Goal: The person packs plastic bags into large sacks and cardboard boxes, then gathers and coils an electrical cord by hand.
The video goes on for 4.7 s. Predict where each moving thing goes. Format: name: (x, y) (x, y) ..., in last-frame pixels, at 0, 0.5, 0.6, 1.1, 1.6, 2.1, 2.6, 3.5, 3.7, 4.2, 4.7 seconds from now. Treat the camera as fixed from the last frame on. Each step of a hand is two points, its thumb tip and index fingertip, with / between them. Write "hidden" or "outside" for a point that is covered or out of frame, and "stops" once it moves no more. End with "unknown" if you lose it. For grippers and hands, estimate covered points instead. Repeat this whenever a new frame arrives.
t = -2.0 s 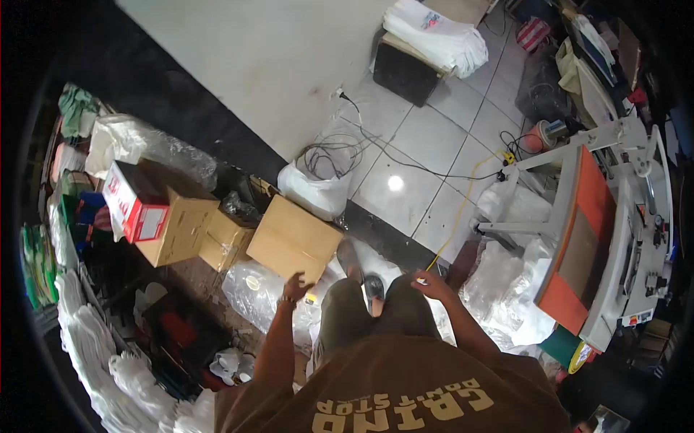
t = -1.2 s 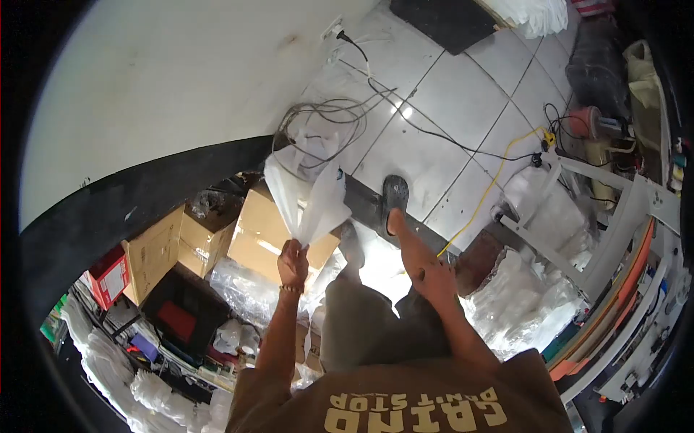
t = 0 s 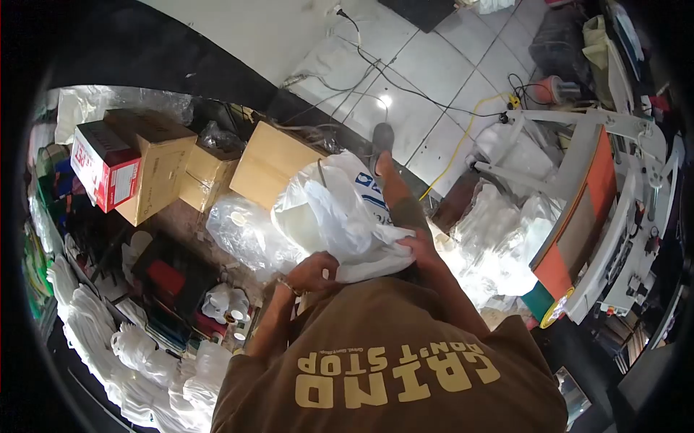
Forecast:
white plastic bag with blue print: (338, 216) (391, 226) (399, 227) (427, 241) (417, 261) (473, 256) (478, 224) (622, 88) (613, 72) (609, 22) (606, 4)
left hand: (336, 279)/(326, 271) (318, 188)/(305, 199) (323, 189)/(312, 200) (317, 171)/(346, 161) (404, 214)/(409, 199) (445, 235)/(436, 211) (479, 177)/(493, 185) (599, 71)/(592, 71) (600, 57)/(594, 52) (600, 21)/(592, 18) (598, 1)/(592, 0)
right hand: (398, 236)/(402, 225) (462, 238)/(454, 225) (475, 234)/(469, 222) (493, 243)/(478, 219) (396, 238)/(421, 204) (436, 227)/(447, 207) (455, 205)/(486, 170) (612, 95)/(619, 78) (606, 66)/(598, 74) (600, 14)/(598, 25) outside

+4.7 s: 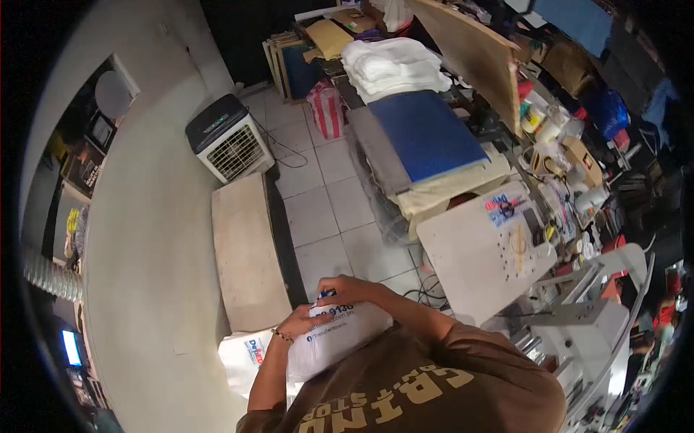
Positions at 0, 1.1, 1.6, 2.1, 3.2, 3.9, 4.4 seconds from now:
white plastic bag with blue print: (336, 333) (362, 165) (360, 166) (300, 160) (245, 230) (337, 166) (348, 167)
long gray electrical cord: hidden hidden hidden hidden (327, 161) (338, 169) (345, 175)
left hand: (331, 311)/(331, 311) (360, 153)/(358, 155) (359, 169)/(363, 163) (284, 169)/(291, 162) (229, 239)/(222, 228) (335, 171)/(333, 169) (357, 171)/(359, 168)
right hand: (320, 299)/(325, 294) (377, 166)/(386, 142) (406, 176)/(410, 163) (349, 163)/(353, 156) (330, 175)/(330, 181) (366, 190)/(366, 182) (431, 225)/(433, 217)

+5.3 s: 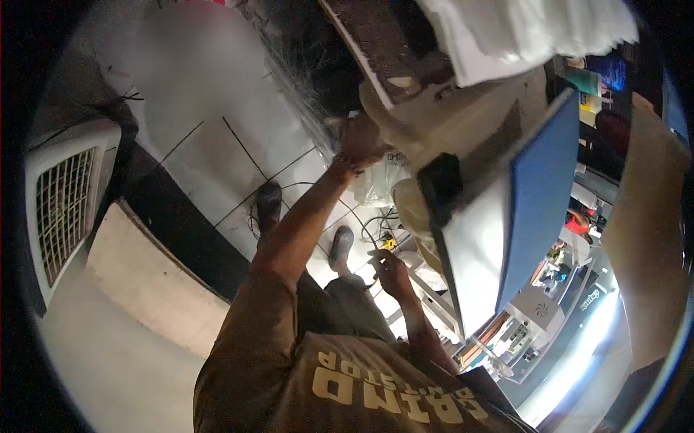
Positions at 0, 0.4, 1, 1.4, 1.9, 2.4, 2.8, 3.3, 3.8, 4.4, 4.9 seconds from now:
white plastic bag with blue print: (377, 179) (364, 197) hidden hidden hidden hidden hidden hidden hidden hidden hidden
long gray electrical cord: (349, 211) (363, 264) (434, 336) (431, 359) (429, 378) (478, 380) (486, 388) outside outside outside (449, 426)
left hand: (396, 139)/(386, 114) (358, 220)/(350, 200) (407, 330)/(417, 319) (452, 349)/(451, 345) (447, 403)/(449, 400) (501, 406)/(501, 404) (525, 426)/(525, 424) outside outside (449, 432)/outside (492, 429)/(488, 430)
right hand: (374, 258)/(372, 251) (386, 292)/(381, 285) (447, 358)/(446, 355) (413, 369)/(419, 363) (404, 354)/(417, 348) (446, 355)/(448, 352) (415, 358)/(411, 352) outside (431, 431)/(428, 424) outside/(448, 432) (395, 426)/(392, 422)

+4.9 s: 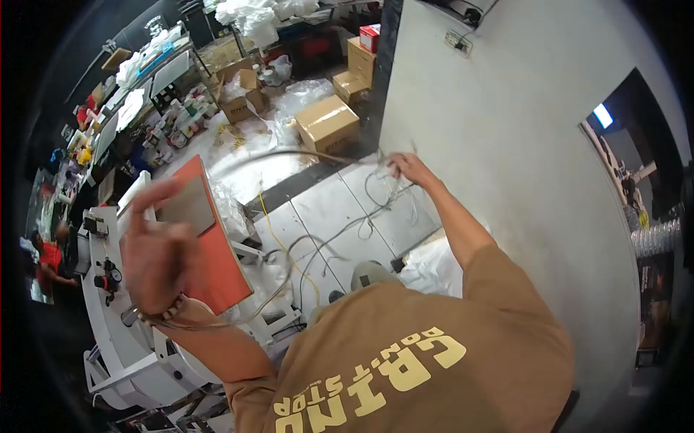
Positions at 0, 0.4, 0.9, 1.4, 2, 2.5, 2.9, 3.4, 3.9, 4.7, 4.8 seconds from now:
long gray electrical cord: (298, 154) (266, 106) (315, 13) (327, 71) (303, 62) (302, 58) (362, 78) (375, 104) (346, 67) (362, 89) (359, 90)
left hand: (164, 220)/(171, 180) (218, 137)/(230, 119) outside (274, 67)/(266, 39) outside/(277, 2) (172, 33)/(172, 37) (281, 117)/(280, 124) (347, 110)/(346, 110) (300, 93)/(301, 109) (325, 172)/(320, 179) (338, 170)/(332, 175)
right hand: (392, 155)/(392, 164) (326, 78)/(318, 72) (347, 47)/(346, 43) (353, 79)/(356, 85) (351, 122)/(350, 127) (367, 80)/(369, 87) (384, 44)/(377, 51) (346, 83)/(343, 97) (364, 50)/(371, 62) (367, 50)/(362, 58) (361, 54)/(356, 63)

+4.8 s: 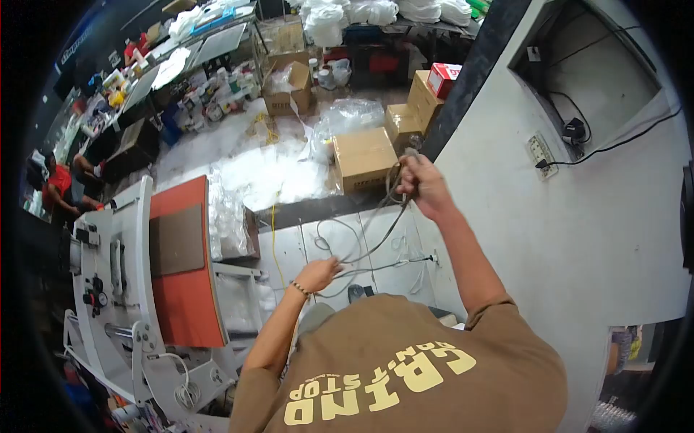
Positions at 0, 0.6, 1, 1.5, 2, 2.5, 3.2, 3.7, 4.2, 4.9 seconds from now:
long gray electrical cord: (396, 189) (374, 186) (371, 221) (326, 280) (338, 283) (295, 268) (300, 226) (298, 211) (294, 177) (302, 233)
left hand: (341, 266)/(334, 267) (356, 272)/(346, 268) (303, 244)/(292, 248) (282, 246)/(271, 253) (340, 272)/(344, 267) (241, 271)/(254, 262) (302, 262)/(309, 246) (305, 242)/(306, 242) (304, 266)/(305, 263) (273, 281)/(270, 288)
right hand: (414, 152)/(403, 160) (374, 169)/(373, 172) (385, 181)/(377, 190) (328, 238)/(320, 250) (309, 255)/(305, 239) (288, 253)/(282, 249) (284, 189)/(273, 192) (284, 197)/(282, 183) (279, 160)/(289, 150) (281, 232)/(269, 223)

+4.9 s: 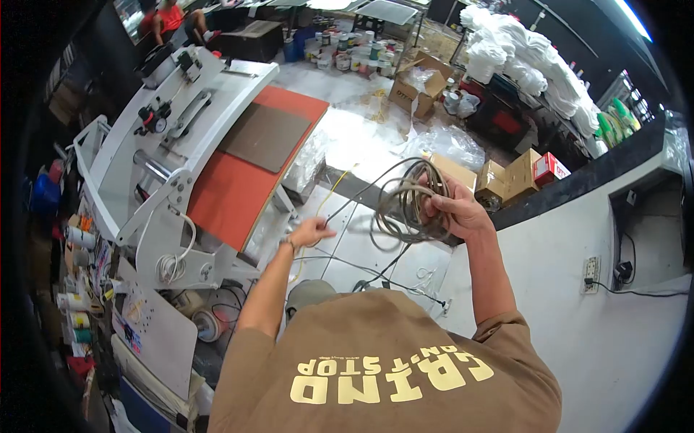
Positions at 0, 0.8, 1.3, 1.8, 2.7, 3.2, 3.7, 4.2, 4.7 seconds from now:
long gray electrical cord: (410, 208) (396, 232) (350, 254) (309, 289) (229, 349) (224, 366) (240, 384) (252, 378) (257, 376)
left hand: (334, 230)/(323, 233) (327, 210)/(323, 208) (319, 202)/(323, 198) (283, 254)/(282, 248) (218, 353)/(221, 350) (230, 416)/(230, 413) (221, 382)/(220, 376) (243, 389)/(241, 375) (239, 374)/(239, 374)
right hand: (435, 194)/(423, 180) (404, 234)/(395, 212) (357, 255)/(352, 243) (310, 281)/(305, 270) (222, 346)/(227, 345) (218, 352)/(220, 348) (214, 389)/(217, 386) (232, 374)/(235, 370) (244, 366)/(250, 361)

